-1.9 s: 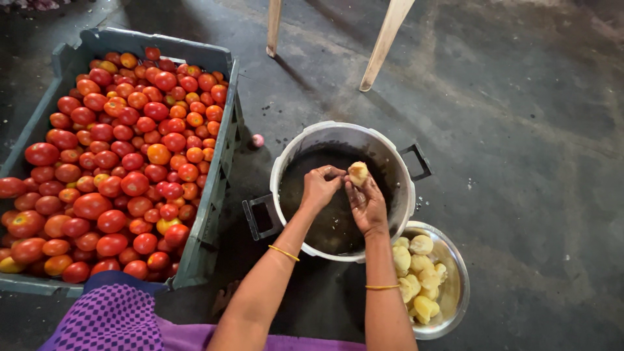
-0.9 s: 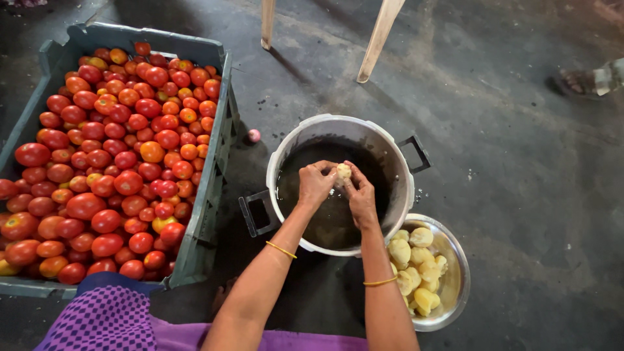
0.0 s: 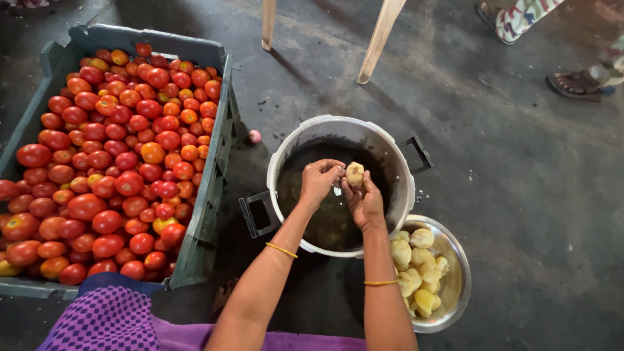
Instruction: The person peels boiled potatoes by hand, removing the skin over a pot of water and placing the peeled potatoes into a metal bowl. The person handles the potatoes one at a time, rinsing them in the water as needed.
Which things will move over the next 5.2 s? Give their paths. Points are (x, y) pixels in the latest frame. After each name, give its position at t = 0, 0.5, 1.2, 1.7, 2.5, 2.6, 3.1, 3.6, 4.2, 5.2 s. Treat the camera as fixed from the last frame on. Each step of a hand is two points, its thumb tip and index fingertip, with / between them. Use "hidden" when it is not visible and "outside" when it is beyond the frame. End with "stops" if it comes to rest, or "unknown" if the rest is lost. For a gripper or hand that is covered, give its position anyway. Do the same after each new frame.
small pale yellow boiled potato: (355, 175) (356, 169) (344, 172) (348, 169) (349, 171) (348, 173) (342, 174) stops
left hand: (339, 167)/(342, 165) (348, 171)/(346, 162) (339, 170)/(337, 165) (343, 172)/(341, 165) (333, 162)/(338, 162) (332, 161)/(339, 159) (337, 168)/(345, 168) (340, 169)/(345, 173) (325, 158)/(345, 161) (338, 166)/(349, 167)
right hand: (367, 171)/(354, 168) (355, 173)/(360, 159) (346, 179)/(349, 162) (351, 175)/(352, 161) (358, 174)/(353, 161) (360, 175)/(352, 161) (351, 174)/(349, 166) (352, 182)/(350, 169) (351, 176)/(353, 170) (348, 175)/(352, 166)

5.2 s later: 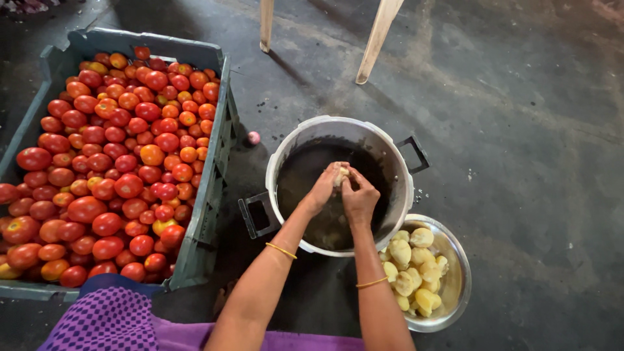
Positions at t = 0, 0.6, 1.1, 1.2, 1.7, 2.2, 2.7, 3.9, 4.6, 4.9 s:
left hand: (337, 166)/(348, 167) (335, 164)/(350, 171) (347, 173)/(351, 165) (350, 177)/(352, 164) (340, 181)/(346, 153) (348, 187)/(351, 164) (343, 181)/(346, 161) (347, 180)/(350, 165) (345, 185)/(352, 168) (347, 174)/(352, 162)
right hand: (347, 176)/(351, 167) (354, 180)/(353, 174) (325, 224)/(329, 222) (321, 224)/(321, 219) (345, 175)/(351, 161) (358, 180)/(357, 171) (346, 177)/(355, 164) (360, 178)/(358, 170) (358, 179)/(359, 170) (363, 180)/(359, 168)

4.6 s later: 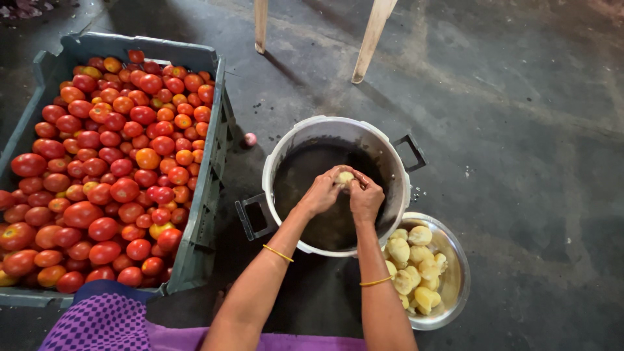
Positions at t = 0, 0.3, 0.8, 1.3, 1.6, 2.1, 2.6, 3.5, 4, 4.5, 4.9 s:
small pale yellow boiled potato: (344, 178) (346, 174) (328, 173) (328, 178) (327, 173) (322, 175) (316, 170) (340, 179) (340, 181) (329, 167) (329, 167)
left hand: (342, 185)/(349, 168) (344, 174)/(349, 162) (323, 158)/(325, 166) (322, 161)/(331, 174) (321, 158)/(331, 170) (316, 161)/(325, 174) (304, 158)/(316, 162) (341, 176)/(343, 175) (337, 175)/(342, 176) (319, 158)/(330, 157) (324, 161)/(334, 155)
right hand: (355, 179)/(355, 170) (360, 180)/(356, 169) (331, 180)/(335, 167) (341, 181)/(336, 172) (329, 177)/(335, 170) (323, 184)/(327, 178) (321, 188)/(322, 184) (345, 177)/(341, 182) (342, 179)/(337, 177) (337, 208)/(342, 188) (342, 175)/(341, 170)

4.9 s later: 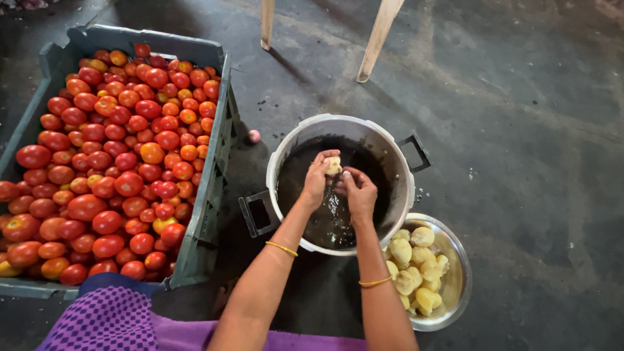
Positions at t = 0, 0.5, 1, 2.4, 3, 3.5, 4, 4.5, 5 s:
small pale yellow boiled potato: (332, 166) (343, 174) (336, 172) (339, 177) (337, 166) (333, 164) (337, 172) (359, 204) hidden
left hand: (328, 160)/(337, 154) (341, 165)/(348, 166) (324, 154)/(341, 161) (344, 179)/(346, 166) (342, 170)/(341, 160) (320, 149)/(342, 165) (329, 158)/(338, 174) (322, 184)/(316, 172) (333, 226)/(329, 214)
right hand: (345, 174)/(344, 169) (345, 173)/(349, 173) (343, 180)/(345, 178) (344, 175)/(349, 168) (348, 183)/(353, 176) (350, 185)/(347, 184) (360, 171)/(349, 168) (350, 205)/(351, 190) (438, 264)/(439, 264)

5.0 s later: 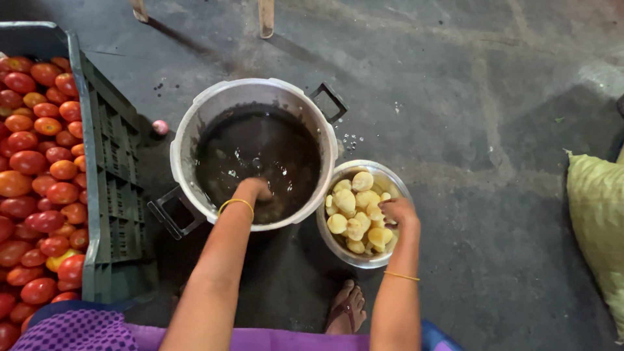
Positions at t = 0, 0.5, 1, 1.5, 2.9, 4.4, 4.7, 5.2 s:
brown-skinned boiled potato: hidden hidden (263, 153) (282, 154) (271, 153) (268, 147) (256, 140) (263, 149)
left hand: (276, 196)/(270, 185) (277, 198)/(274, 195) (254, 139)/(267, 139) (251, 155)/(249, 141) (268, 153)/(274, 148) (268, 148)/(272, 145) (254, 141)/(254, 137) (263, 164)/(264, 170)
right hand: (380, 203)/(382, 203) (303, 144)/(298, 138) (262, 162)/(262, 143) (274, 162)/(283, 138) (282, 149)/(285, 147) (276, 149)/(279, 147) (278, 161)/(274, 156) (271, 162)/(274, 162)

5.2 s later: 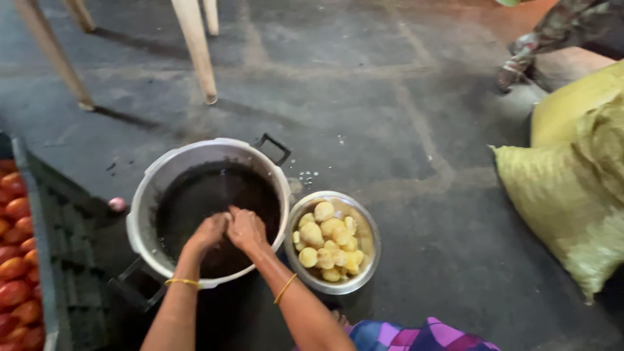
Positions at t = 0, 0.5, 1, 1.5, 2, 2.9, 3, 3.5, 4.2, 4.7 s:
brown-skinned boiled potato: (221, 203) (229, 210) (225, 213) (225, 198) (228, 195) (228, 195) (229, 197) (226, 204) (225, 205) (235, 201)
left hand: (226, 217)/(229, 222) (218, 209)/(216, 209) (212, 212)/(211, 215) (211, 203)/(214, 204) (225, 240)/(228, 228) (226, 220)/(228, 217) (229, 214)/(229, 214) (214, 195)/(229, 192) (219, 197)/(227, 193) (218, 198)/(228, 191)
right hand: (229, 214)/(233, 213) (225, 215)/(229, 204) (220, 221)/(222, 205) (219, 205)/(224, 190) (224, 200)/(234, 185) (227, 208)/(235, 192) (228, 209)/(235, 192) (227, 209)/(226, 196) (232, 202)/(232, 199) (247, 196)/(244, 195)

